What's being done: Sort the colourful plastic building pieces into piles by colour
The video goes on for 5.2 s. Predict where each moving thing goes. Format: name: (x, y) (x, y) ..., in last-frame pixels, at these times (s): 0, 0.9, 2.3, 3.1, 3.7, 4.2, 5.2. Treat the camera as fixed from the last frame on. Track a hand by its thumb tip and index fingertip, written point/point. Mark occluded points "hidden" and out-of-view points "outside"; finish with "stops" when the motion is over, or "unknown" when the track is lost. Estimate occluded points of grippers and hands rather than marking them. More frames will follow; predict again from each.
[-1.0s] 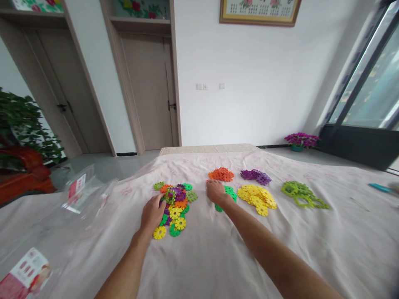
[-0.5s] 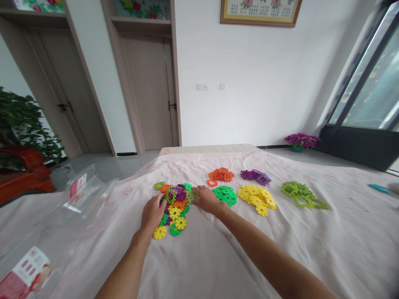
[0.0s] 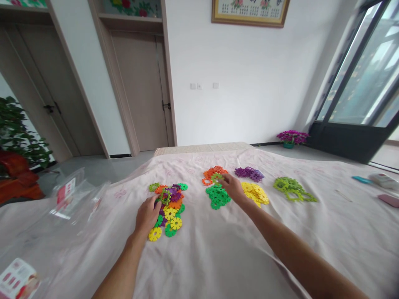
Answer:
orange flower disc: (176, 203) (176, 203) (189, 192) (204, 178) (204, 178) (204, 178) hidden
lime green flower disc: (166, 197) (166, 197) (166, 197) (166, 197) (178, 202) (198, 185) (282, 183)
left hand: (159, 202)/(159, 196) (161, 201)/(160, 195) (167, 200)/(169, 196) (168, 200)/(169, 196) (172, 203)/(175, 198) stops
right hand: (220, 180)/(220, 180) (275, 178)/(271, 173) (197, 193)/(193, 195) (201, 195)/(196, 187) (187, 207)/(183, 204) (204, 188)/(201, 189) (291, 180)/(290, 183)

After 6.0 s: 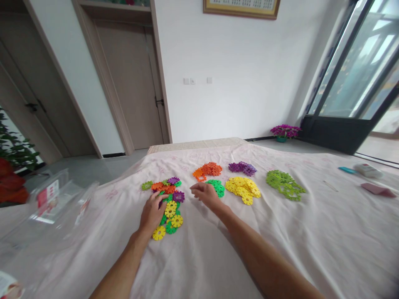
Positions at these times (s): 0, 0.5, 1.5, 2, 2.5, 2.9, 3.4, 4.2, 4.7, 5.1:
yellow flower disc: (170, 211) (169, 211) (199, 182) (241, 178) hidden hidden hidden hidden hidden hidden
yellow flower disc: (177, 221) (177, 221) (177, 221) (177, 221) (177, 221) (177, 221) (179, 220) (236, 177) (236, 177) hidden
right hand: (193, 191)/(192, 189) (171, 217)/(169, 207) (203, 183)/(203, 183) (245, 176)/(245, 175) (249, 179)/(247, 176) (207, 185)/(204, 185) (182, 224)/(181, 214) (239, 175)/(237, 173) (234, 175)/(231, 172) (184, 206)/(181, 192)

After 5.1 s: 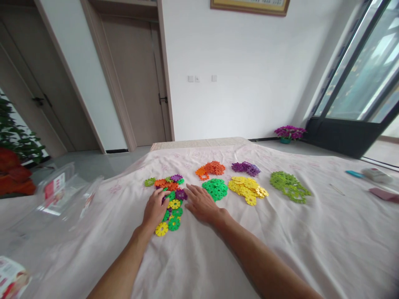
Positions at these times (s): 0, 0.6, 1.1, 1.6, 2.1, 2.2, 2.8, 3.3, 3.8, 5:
purple flower disc: (181, 194) (182, 196) (223, 167) (242, 172) (220, 158) stops
yellow flower disc: (175, 204) (175, 204) (175, 204) (175, 204) (175, 204) (175, 204) (175, 204) (173, 206) (177, 200) (246, 179)
right hand: (187, 204)/(184, 190) (187, 199)/(188, 201) (227, 171)/(223, 174) (245, 169)/(245, 168) (237, 174)/(235, 167) (234, 174)/(231, 168) (191, 203)/(185, 200) (178, 212)/(173, 207) (184, 202)/(182, 204) (246, 176)/(243, 174)

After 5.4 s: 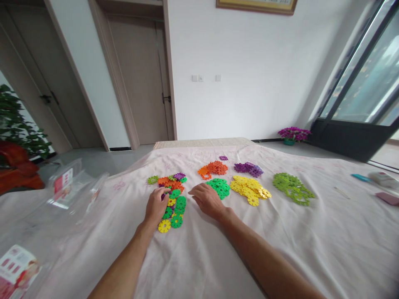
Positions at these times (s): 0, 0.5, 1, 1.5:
green flower disc: (180, 205) (181, 205) (213, 184) hidden
right hand: (194, 196)/(188, 194) (185, 208)/(182, 207) (210, 185)/(208, 185) (197, 197)/(192, 195)

